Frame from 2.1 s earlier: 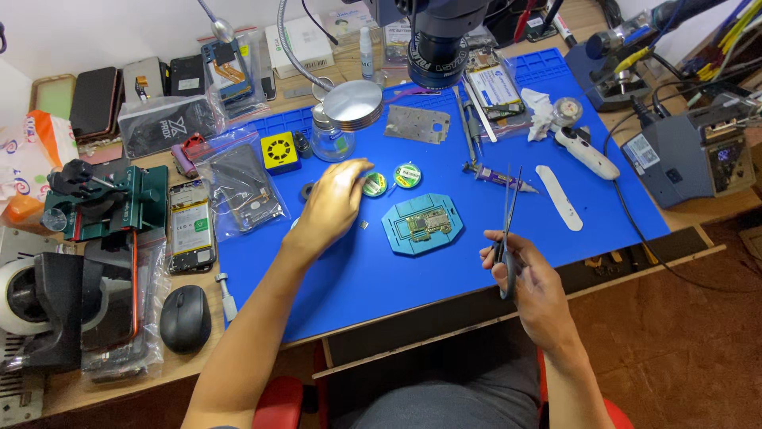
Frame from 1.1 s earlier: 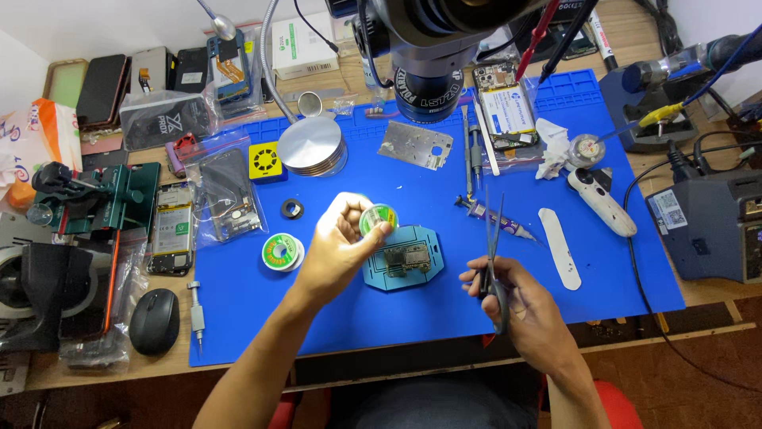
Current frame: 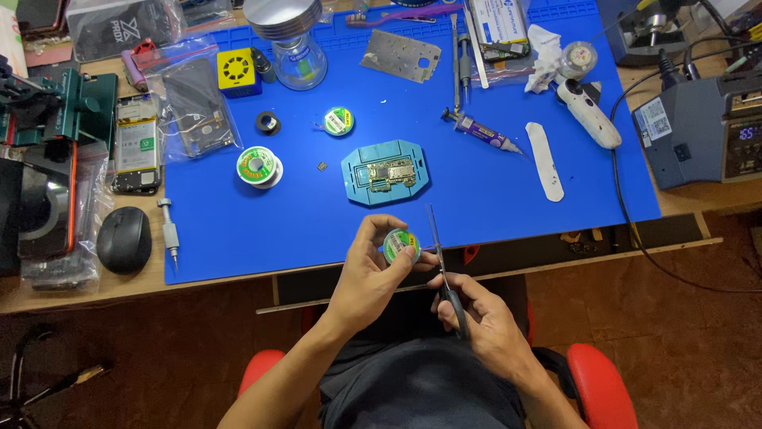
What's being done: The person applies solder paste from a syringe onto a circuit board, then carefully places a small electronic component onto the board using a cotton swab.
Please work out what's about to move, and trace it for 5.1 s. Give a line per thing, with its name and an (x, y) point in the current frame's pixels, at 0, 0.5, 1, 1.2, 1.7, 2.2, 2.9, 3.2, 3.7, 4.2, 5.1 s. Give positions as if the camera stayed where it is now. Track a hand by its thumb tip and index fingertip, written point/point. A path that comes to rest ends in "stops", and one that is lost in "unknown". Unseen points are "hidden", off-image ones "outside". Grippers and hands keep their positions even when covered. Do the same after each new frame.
black-handled scissors: (445, 281) (457, 297) (485, 283) (491, 270) (493, 244) (444, 261) (438, 296) (436, 309) (440, 311) (467, 202) (446, 242)
small green desoldering wick spool: (401, 247) (415, 264) (404, 246) (405, 214) (369, 106) stops
small green desoldering wick spool: (338, 120) (338, 120) (338, 120) (338, 120) (342, 122) (380, 187) (411, 265) (413, 277) (394, 270) (335, 98) (333, 92)
left hand: (415, 246)/(407, 233) (427, 262)/(420, 249) (417, 252)/(407, 234) (412, 210)/(403, 205) (334, 122)/(341, 103) (384, 184)/(380, 156) (420, 262)/(412, 254) (420, 276)/(412, 267) (398, 267)/(394, 254) (329, 91)/(323, 79) (426, 221)/(428, 224)
right hand: (442, 304)/(430, 287) (449, 319)/(440, 305) (480, 307)/(460, 289) (494, 297)/(466, 267) (487, 273)/(473, 245) (442, 288)/(426, 263) (429, 318)/(418, 298) (427, 328)/(417, 308) (429, 331)/(428, 306) (472, 227)/(477, 203) (495, 266)/(446, 267)

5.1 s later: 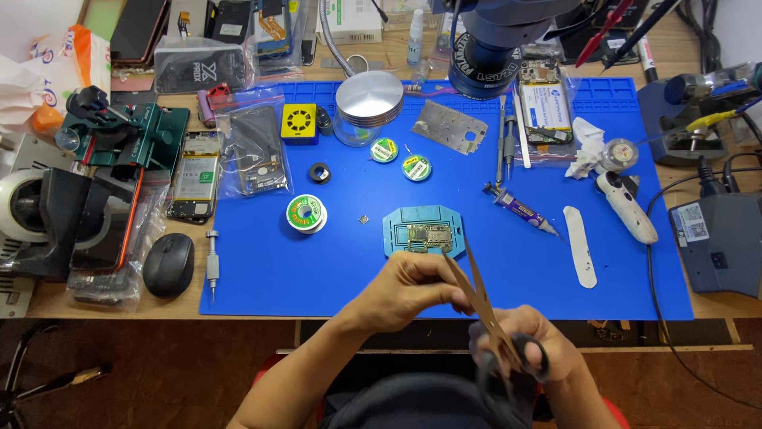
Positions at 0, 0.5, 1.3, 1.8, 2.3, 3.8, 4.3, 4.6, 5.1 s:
black-handled scissors: (493, 328) (515, 228) (499, 209) stops
left hand: (469, 297)/(470, 299) (469, 350)/(480, 349) (460, 359)/(459, 353) (447, 349)/(449, 347) (445, 339)/(462, 326) (422, 271)/(427, 264) (429, 268)/(429, 267) (426, 264)/(426, 262) (407, 260)/(415, 259)
right hand: (534, 355)/(482, 343) (529, 255)/(517, 233) (489, 293)/(482, 273) (496, 210)/(494, 198) (578, 133)/(583, 107) (494, 86)/(497, 87) (486, 79)/(490, 81) (493, 51)/(505, 52) (500, 18)/(495, 19)

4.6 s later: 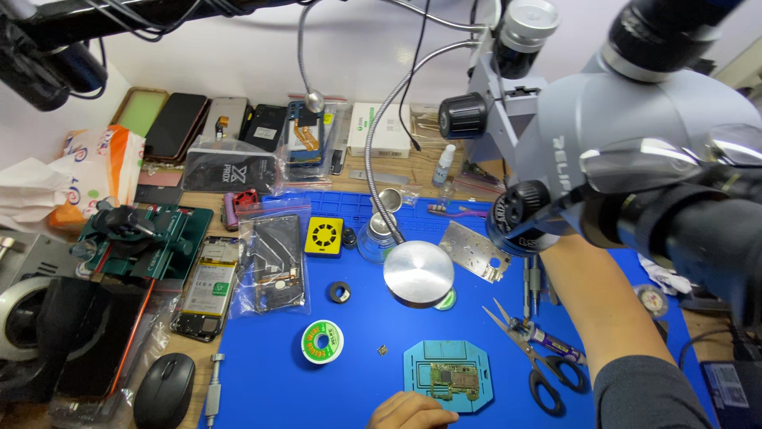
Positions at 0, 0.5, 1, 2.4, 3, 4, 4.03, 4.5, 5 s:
cotton swab: hidden hidden (559, 226) (470, 373) (434, 374) hidden hidden hidden (460, 348)
left hand: (459, 423)/(458, 414) (433, 401)/(442, 403) (448, 404)/(459, 395) (406, 385)/(409, 375) (342, 351)/(317, 317) (335, 353)/(326, 332) (335, 353)/(326, 331) (335, 353)/(327, 333) (381, 385)/(383, 371)
right hand: (520, 182)/(533, 186) (518, 137)/(513, 137) (546, 214)/(547, 204) (484, 385)/(475, 372) (447, 391)/(439, 371) (397, 235)/(406, 232) (397, 236)/(406, 233) (404, 239)/(413, 236) (470, 349)/(462, 342)

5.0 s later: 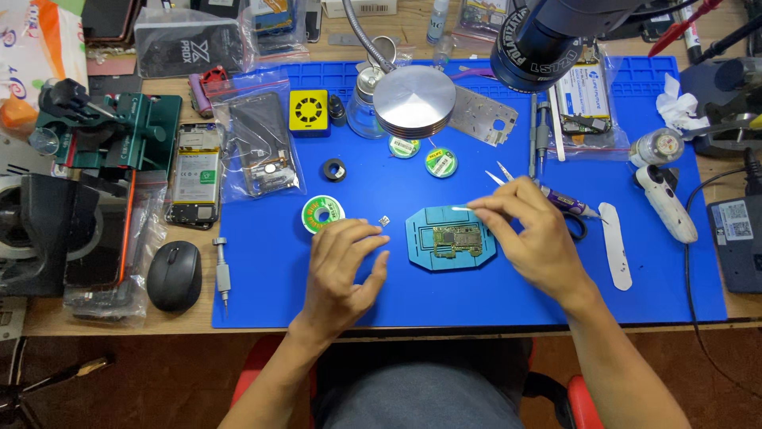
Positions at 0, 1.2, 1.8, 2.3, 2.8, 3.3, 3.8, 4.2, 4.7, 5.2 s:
cotton swab: (466, 209) (445, 244) (449, 250) (452, 240) (444, 250) (446, 242) (443, 245) (441, 250) (447, 248) (450, 246)
left hand: (386, 251)/(388, 237) (433, 267)/(436, 255) stops
right hand: (476, 208)/(467, 203) (453, 236)/(450, 235) (456, 249)/(453, 247) (450, 250)/(451, 253) (448, 252)/(447, 252) (450, 259)/(450, 254) (449, 252)/(450, 254) (447, 251)/(447, 253) (452, 258)/(451, 252) (452, 259)/(452, 252)

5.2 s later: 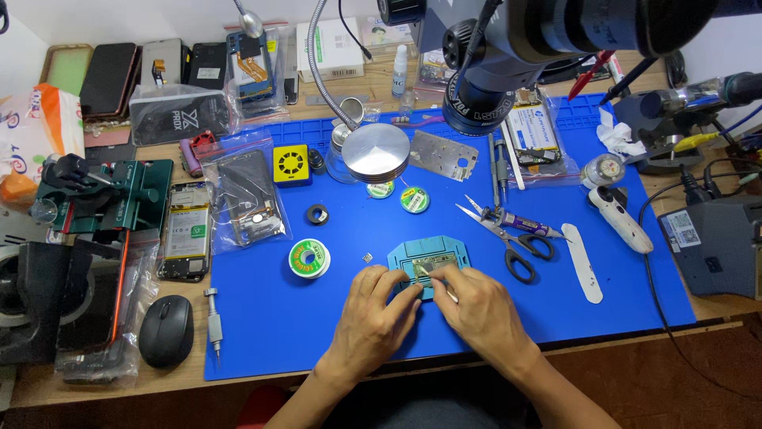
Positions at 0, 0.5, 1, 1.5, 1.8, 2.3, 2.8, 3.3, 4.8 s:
cotton swab: (430, 276) (426, 279) (424, 269) (419, 278) (426, 272) (421, 264) (425, 268) (425, 278) (390, 247)
teal holder with circuit board: (429, 266) (429, 266) (429, 266) (429, 266) (429, 266) (429, 266) (429, 266) (429, 266) (412, 246)
left hand: (417, 298)/(417, 286) (415, 297)/(416, 285) (415, 297)/(418, 287) (414, 298)/(417, 287) (415, 297)/(418, 286) (413, 297)/(416, 286) (413, 297)/(416, 286) (411, 298)/(415, 285) (383, 249)/(382, 251)
right hand: (433, 288)/(432, 281) (433, 289)/(434, 285) (428, 280)/(430, 284) (428, 280)/(426, 281) (438, 265)/(436, 264) (430, 264)/(428, 263) (436, 266)/(432, 266) (436, 282)/(434, 277) (428, 278)/(422, 215)

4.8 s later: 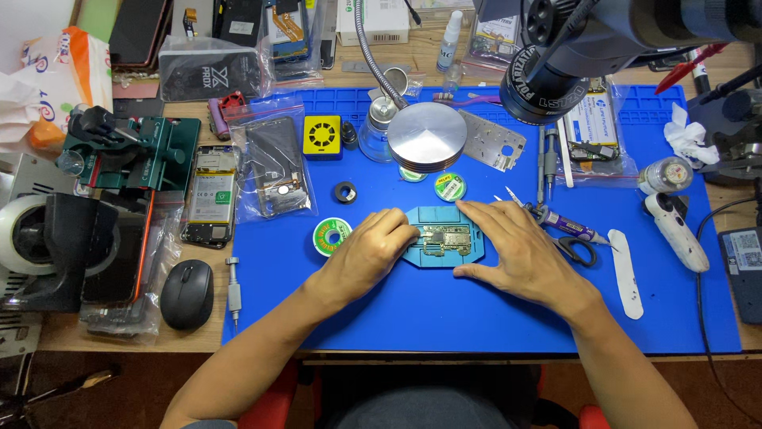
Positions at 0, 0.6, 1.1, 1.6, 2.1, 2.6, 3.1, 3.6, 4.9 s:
cotton swab: (420, 235) (419, 231) (423, 229) (407, 212) (351, 135) (368, 114) (380, 147) (421, 236) (418, 241)
left hand: (413, 236)/(411, 238) (408, 234)/(408, 239) (412, 234)/(410, 237) (410, 215)/(412, 210) (351, 137)/(347, 134) (364, 114)/(368, 111) (374, 148)/(378, 149) (415, 237)/(412, 236) (411, 233)/(408, 232)
right hand: (456, 272)/(459, 204) (457, 273)/(461, 207) (457, 271)/(461, 205) (438, 250)/(439, 232) (428, 224)/(429, 210) (440, 226)/(439, 212) (455, 218)/(456, 197) (454, 248)/(452, 227) (452, 249)/(451, 230)

